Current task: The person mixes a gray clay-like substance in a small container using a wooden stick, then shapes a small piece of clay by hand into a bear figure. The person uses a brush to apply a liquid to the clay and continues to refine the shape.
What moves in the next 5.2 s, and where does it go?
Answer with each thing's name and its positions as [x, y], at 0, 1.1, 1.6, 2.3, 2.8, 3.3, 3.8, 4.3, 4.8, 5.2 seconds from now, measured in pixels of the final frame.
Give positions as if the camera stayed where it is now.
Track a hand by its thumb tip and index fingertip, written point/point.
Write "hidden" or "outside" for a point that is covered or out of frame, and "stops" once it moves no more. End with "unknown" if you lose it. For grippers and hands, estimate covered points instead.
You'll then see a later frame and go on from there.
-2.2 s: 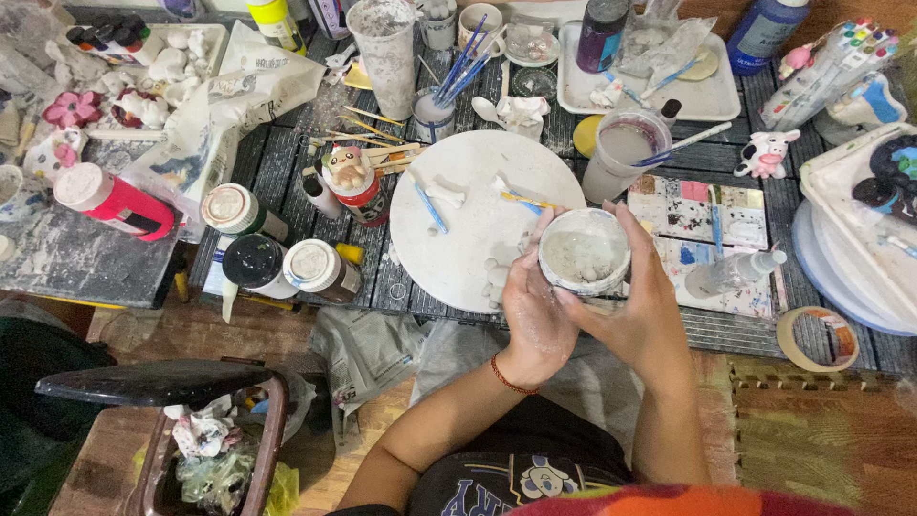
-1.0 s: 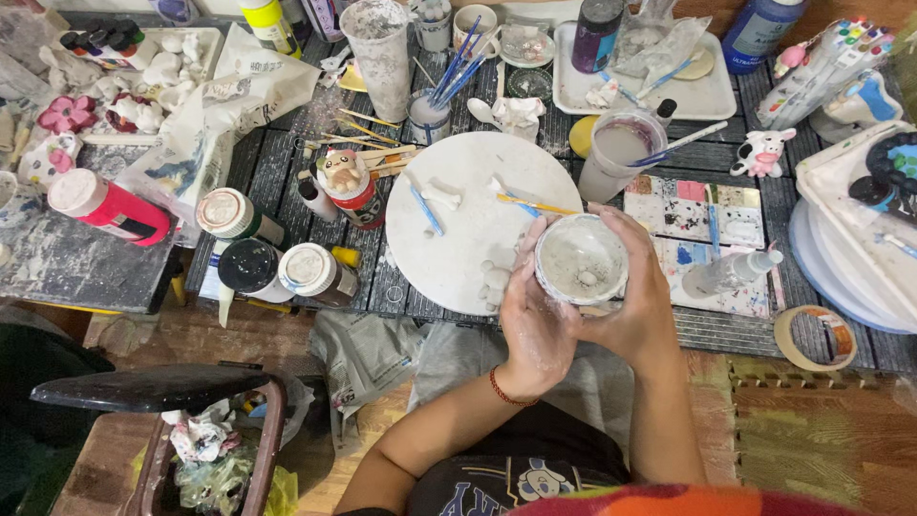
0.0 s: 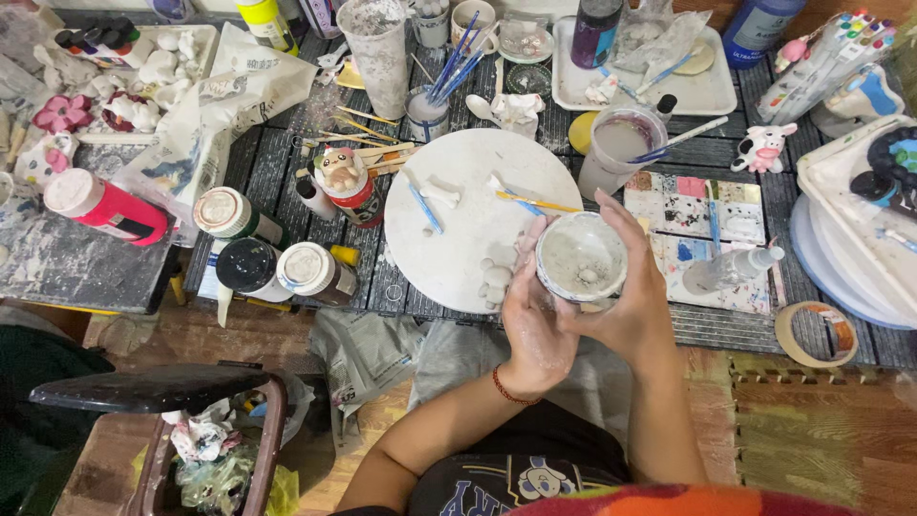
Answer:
small white cup of gray clay: [582, 258] [578, 256] [585, 261] [573, 258] [573, 259] [570, 261] [589, 267] [590, 276] [594, 283] [599, 273]
left hand: [527, 257]/[545, 217] [526, 258]/[546, 217] [532, 266]/[551, 226] [521, 252]/[547, 215] [527, 258]/[550, 228] [521, 259]/[543, 224] [518, 251]/[548, 219] [574, 225]/[611, 180] [482, 222]/[516, 159] [556, 258]/[585, 222]
right hand: [551, 303]/[609, 212] [574, 305]/[602, 206] [558, 300]/[609, 214] [573, 305]/[594, 215] [561, 302]/[601, 210] [562, 304]/[590, 216] [553, 308]/[628, 214] [549, 324]/[619, 230] [575, 327]/[617, 227] [588, 318]/[625, 221]

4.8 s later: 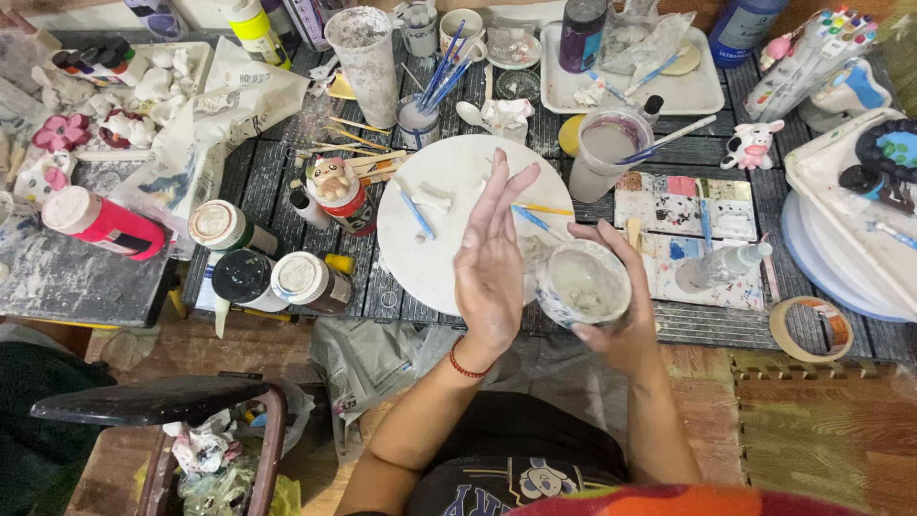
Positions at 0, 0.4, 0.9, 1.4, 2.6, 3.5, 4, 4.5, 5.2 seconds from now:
small white cup of gray clay: [583, 282] [587, 273] [583, 278] [567, 287] [556, 295] [555, 293] [560, 297] [559, 296] [452, 225]
left hand: [468, 226]/[500, 162] [544, 259]/[572, 223] [537, 257]/[567, 230] [553, 310]/[532, 254] [547, 329]/[516, 275] [539, 315]/[524, 264] [550, 323]/[531, 271] [547, 318]/[529, 267] [408, 224]/[423, 199]
right hand: [566, 326]/[604, 226] [578, 318]/[611, 220] [579, 323]/[614, 229] [601, 285]/[588, 235] [584, 277]/[577, 249] [582, 277]/[577, 251] [584, 277]/[582, 257] [577, 273]/[592, 265] [510, 198]/[520, 198]

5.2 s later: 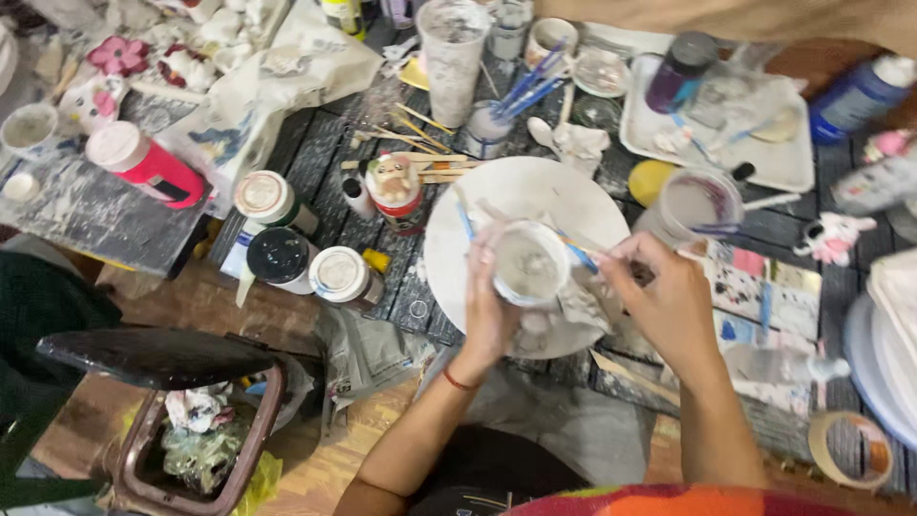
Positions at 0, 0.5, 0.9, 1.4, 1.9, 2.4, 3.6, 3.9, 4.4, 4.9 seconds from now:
small white cup of gray clay: [527, 264] [412, 255] [506, 256] [539, 269] [549, 273] [561, 273] [551, 284] [549, 284] [541, 283] [536, 281]
flat wooden stick: [704, 321] [704, 321] [704, 321] [704, 321] [707, 318] [730, 292] [647, 287] [629, 285] [574, 263] [539, 261]
left hand: [484, 253]/[502, 228] [370, 271]/[380, 229] [463, 245]/[487, 220] [502, 255]/[521, 230] [520, 264]/[526, 235] [536, 264]/[542, 237] [520, 267]/[537, 244] [515, 267]/[536, 245] [497, 267]/[524, 242] [480, 269]/[517, 242]
right hand: [604, 259]/[612, 259] [566, 240]/[562, 227] [680, 269]/[674, 265] [740, 332]/[746, 328] [688, 341]/[710, 336] [715, 316]/[705, 309] [662, 291]/[635, 277] [643, 312]/[641, 294] [609, 293]/[582, 269] [562, 278]/[550, 264]

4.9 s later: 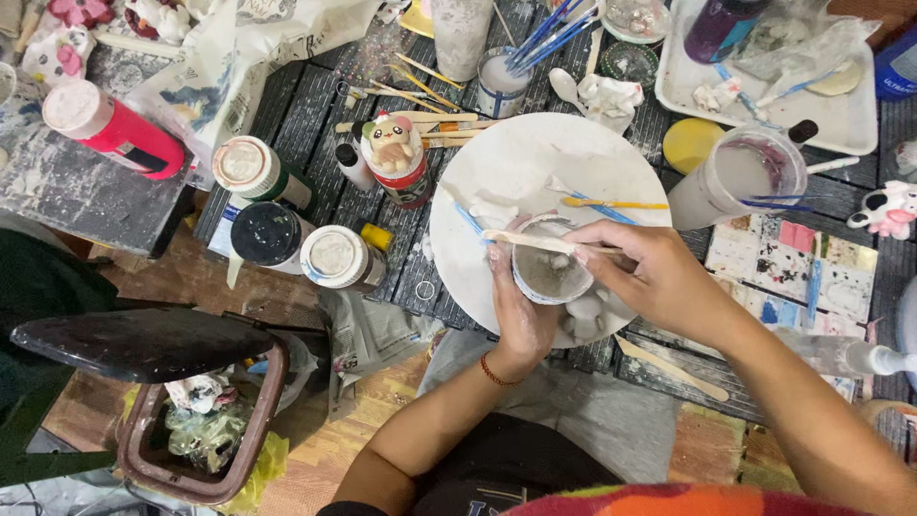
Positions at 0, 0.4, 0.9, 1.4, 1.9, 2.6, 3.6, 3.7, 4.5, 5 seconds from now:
flat wooden stick: [559, 247] [562, 248] [572, 252] [577, 254] [572, 257] [586, 253] [590, 257] [588, 257] [556, 252] [552, 249]
right hand: [582, 261]/[569, 244] [576, 261]/[573, 249] [573, 263]/[591, 258] [602, 271]/[586, 251] [569, 271]/[603, 262] [581, 267]/[578, 244] [558, 270]/[615, 257] [556, 267]/[609, 257] [601, 289]/[554, 235] [585, 276]/[552, 235]

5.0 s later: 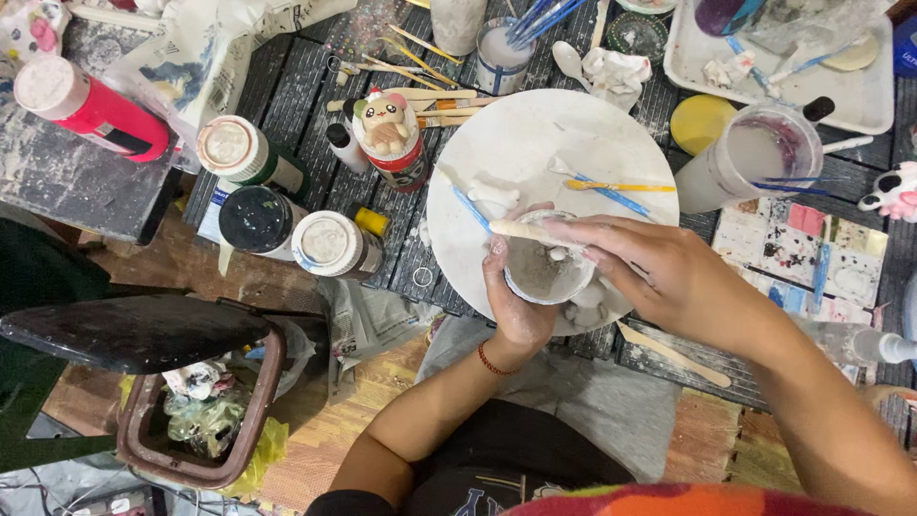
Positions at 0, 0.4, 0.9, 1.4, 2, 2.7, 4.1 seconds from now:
right hand: [587, 265]/[551, 223] [576, 264]/[549, 230] [585, 267]/[549, 220] [597, 280]/[549, 233] [579, 260]/[564, 231] [588, 257]/[568, 229] [590, 271]/[570, 240]

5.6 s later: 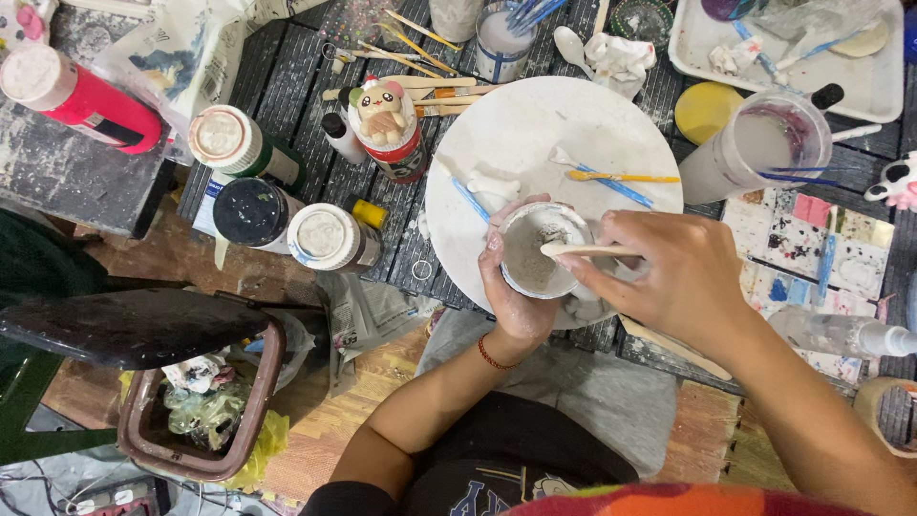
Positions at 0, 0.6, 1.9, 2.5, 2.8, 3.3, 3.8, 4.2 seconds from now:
flat wooden stick: [587, 249] [583, 250] [570, 249] [566, 241] [567, 233] [561, 231] [552, 237] [550, 239]
right hand: [568, 268]/[603, 241] [583, 262]/[580, 242] [573, 262]/[557, 242] [602, 269]/[550, 220] [604, 271]/[551, 216] [593, 278]/[547, 209] [589, 275]/[550, 221] [582, 267]/[539, 219]

